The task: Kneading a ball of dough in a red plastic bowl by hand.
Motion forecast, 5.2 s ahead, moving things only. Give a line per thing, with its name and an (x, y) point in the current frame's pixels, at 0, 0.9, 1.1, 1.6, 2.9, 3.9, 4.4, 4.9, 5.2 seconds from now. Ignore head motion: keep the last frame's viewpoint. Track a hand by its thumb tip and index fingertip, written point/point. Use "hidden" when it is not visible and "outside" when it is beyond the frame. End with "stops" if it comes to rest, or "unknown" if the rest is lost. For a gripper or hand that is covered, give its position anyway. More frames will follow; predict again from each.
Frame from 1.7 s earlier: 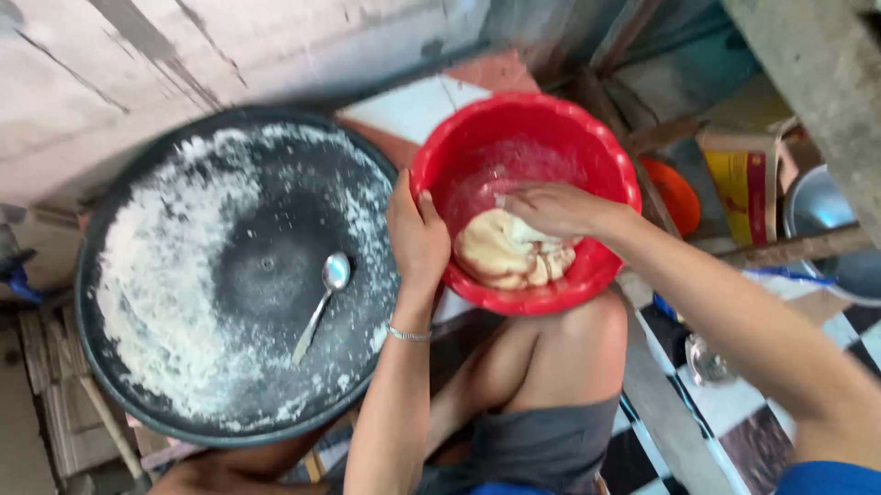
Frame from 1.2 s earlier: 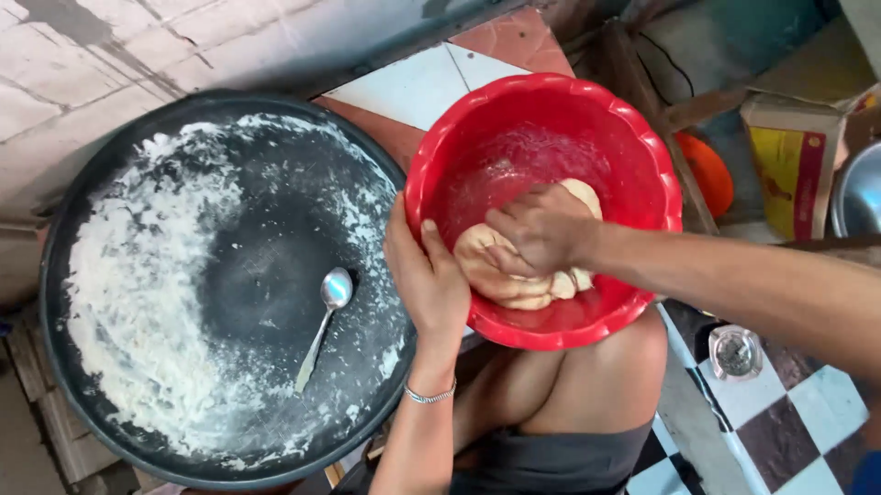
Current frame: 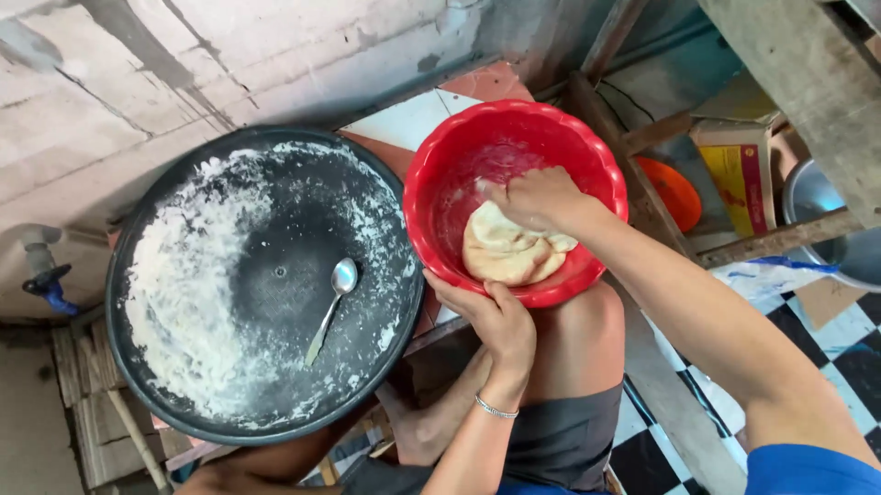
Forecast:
red plastic bowl: (515, 203) (504, 198) (501, 190) (509, 198) (522, 180) (535, 182) (526, 205) (532, 199) (531, 195)
ball of pale dough: (515, 243) (510, 236) (503, 227) (504, 236) (525, 207) (540, 203) (539, 226) (545, 232) (536, 230)
left hand: (489, 287)/(428, 270) (411, 195)/(405, 202) (403, 204)/(408, 211) (411, 200)/(412, 209) (421, 183)/(419, 191) (441, 195)/(430, 196) (474, 271)/(467, 279) (436, 200)/(412, 207) (423, 164)/(423, 170)
right hand: (478, 192)/(511, 211) (451, 254)/(477, 213) (436, 232)/(451, 194) (438, 219)/(445, 211) (450, 216)/(456, 211) (478, 228)/(464, 213) (462, 217)/(484, 206) (517, 168)/(524, 167) (492, 189)/(514, 193)

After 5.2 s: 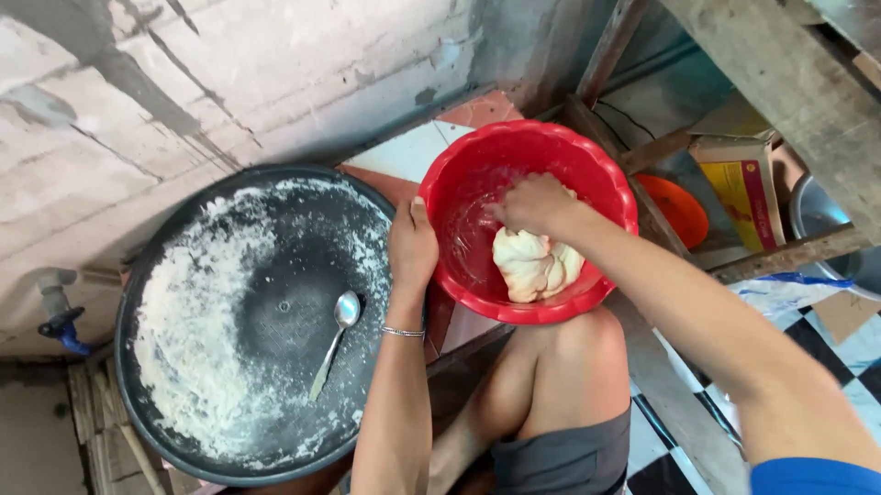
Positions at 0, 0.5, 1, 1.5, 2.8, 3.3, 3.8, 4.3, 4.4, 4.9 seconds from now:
red plastic bowl: (527, 221) (518, 220) (513, 208) (519, 225) (516, 222) (528, 217) (516, 217) (526, 227) (526, 226) (530, 217)
ball of pale dough: (537, 253) (534, 255) (521, 245) (521, 259) (527, 246) (545, 223) (524, 231) (534, 243) stops
left hand: (420, 197)/(421, 201) (413, 206)/(424, 222) (405, 201)/(422, 224) (411, 214)/(421, 229) (411, 240)/(424, 257) (428, 245)/(441, 261) (453, 289)/(464, 298) (432, 229)/(415, 227) (429, 228)/(422, 228) (430, 228)/(433, 231)
right hand: (491, 215)/(513, 218) (502, 237)/(514, 229) (474, 232)/(502, 231) (459, 242)/(490, 246) (481, 257)/(524, 264) (495, 295)/(516, 284) (446, 222)/(444, 220) (491, 225)/(485, 177) (502, 233)/(488, 184) (483, 204)/(488, 203)

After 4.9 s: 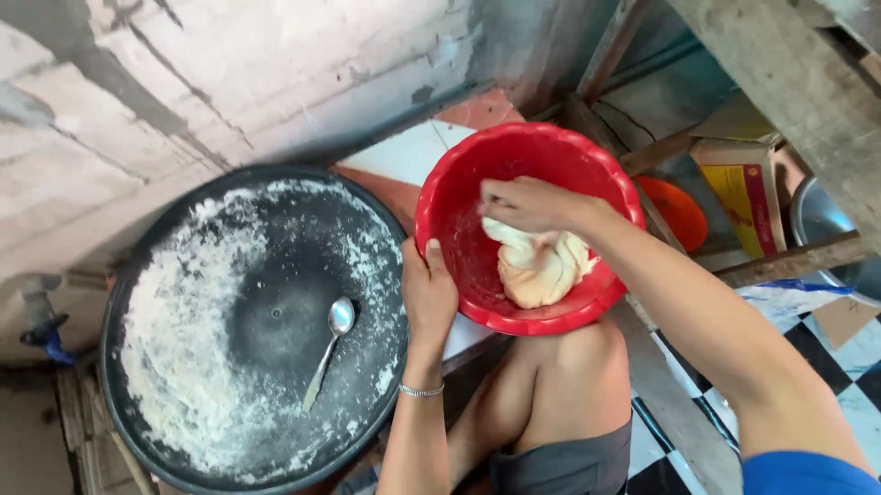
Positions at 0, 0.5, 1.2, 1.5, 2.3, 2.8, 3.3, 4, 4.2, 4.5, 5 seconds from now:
ball of pale dough: (540, 256) (531, 249) (529, 249) (532, 259) (535, 272) (519, 267) (504, 258) (532, 269) (537, 262) (527, 248) (536, 269)
left hand: (427, 239)/(430, 241) (425, 238)/(427, 240) (429, 254)/(431, 262) (430, 257)/(433, 264) (429, 256)/(433, 266) (425, 243)/(429, 254) (421, 245)/(421, 252) (436, 241)/(433, 249) (437, 240)/(435, 248) (437, 236)/(436, 245) (442, 234)/(438, 239)
right hand: (482, 214)/(487, 212) (523, 272)/(521, 260) (458, 200)/(477, 213) (480, 213)/(505, 211) (503, 205)/(529, 221) (470, 285)/(497, 253) (434, 223)/(467, 227) (489, 288)/(479, 275) (496, 298)/(508, 268) (449, 242)/(472, 233) (482, 232)/(494, 261)

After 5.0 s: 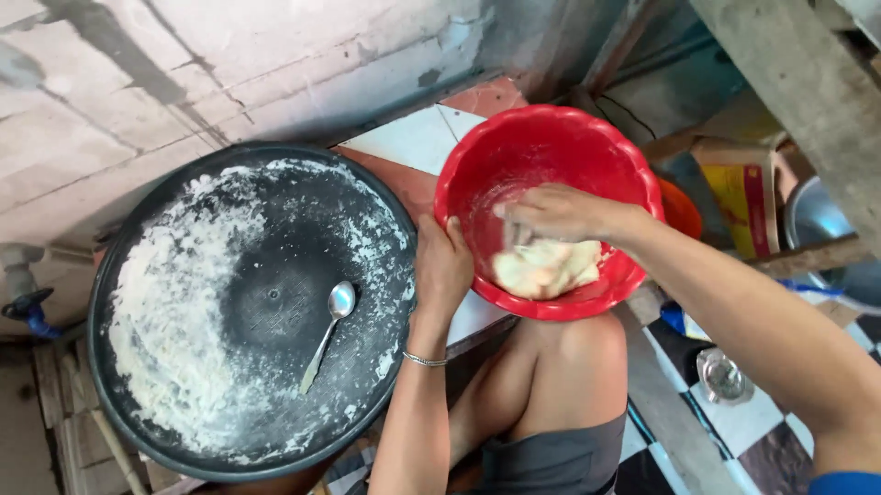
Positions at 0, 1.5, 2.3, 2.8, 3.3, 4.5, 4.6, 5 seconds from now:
red plastic bowl: (548, 212) (556, 210) (536, 201) (540, 226) (535, 220) (512, 201) (511, 195) (538, 218)
ball of pale dough: (546, 258) (554, 248) (539, 224) (540, 255) (539, 255) (500, 235) (495, 225) (517, 244)
left hand: (451, 220)/(445, 225) (458, 210)/(443, 207) (461, 248)/(450, 252) (496, 300)/(492, 305) (449, 196)/(426, 196) (414, 209)/(414, 223) (413, 203)/(412, 214) (442, 217)/(436, 219)
right hand: (494, 219)/(503, 250) (473, 253)/(494, 251) (469, 186)/(468, 202) (512, 237)/(536, 238) (512, 197)/(525, 197) (438, 226)/(452, 209) (436, 214)/(450, 198) (500, 134)/(511, 156)

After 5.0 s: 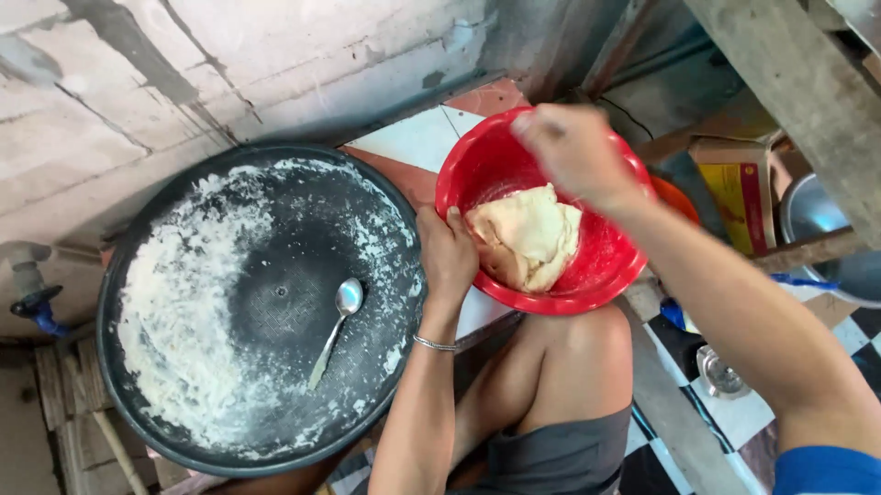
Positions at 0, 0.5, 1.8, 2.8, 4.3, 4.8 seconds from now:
red plastic bowl: (545, 210) (549, 214) (510, 203) (518, 213) (551, 208) (513, 217)
ball of pale dough: (524, 237) (529, 241) (505, 223) (514, 227) (538, 219) (502, 220)
left hand: (451, 210)/(445, 213) (456, 215)/(446, 217) (417, 209)/(405, 201) (427, 248)/(410, 240) (453, 170)/(421, 182) (410, 206)/(419, 230)
right hand: (510, 128)/(521, 149) (521, 163)/(557, 167) (429, 218)/(432, 202) (437, 241)/(434, 234) (470, 226)/(473, 210) (434, 236)/(433, 225)

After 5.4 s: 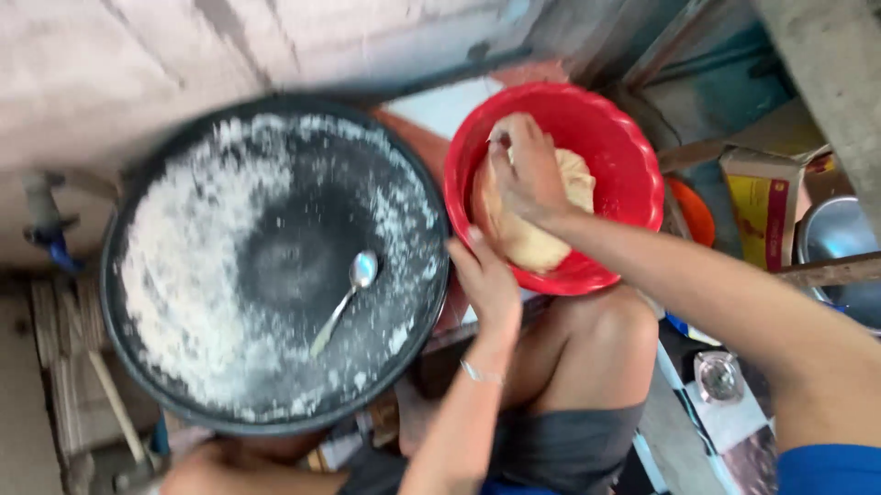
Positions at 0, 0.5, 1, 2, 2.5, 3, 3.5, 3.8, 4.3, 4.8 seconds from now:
red plastic bowl: (553, 188) (571, 172) (565, 202) (573, 204) (566, 194) (572, 188) (579, 198) (585, 201) (577, 189) (567, 186)
ball of pale dough: (534, 206) (548, 184) (545, 212) (552, 212) (544, 205) (554, 199) (559, 211) (565, 214) (553, 203) (549, 197)
left hand: (472, 232)/(476, 239) (477, 170)/(472, 184) (465, 204)/(463, 215) (491, 250)/(491, 255) (568, 282)/(574, 274) (466, 182)/(469, 204) (475, 207)/(480, 225) (500, 243)/(502, 246) (533, 259)/(533, 250) (465, 187)/(462, 202)
right hand: (495, 148)/(496, 138) (486, 188)/(490, 169) (501, 183)/(494, 162) (489, 238)/(486, 212) (493, 237)/(480, 228) (489, 194)/(483, 177) (523, 166)/(507, 152) (514, 199)/(517, 163) (503, 203)/(499, 185) (475, 199)/(481, 177)

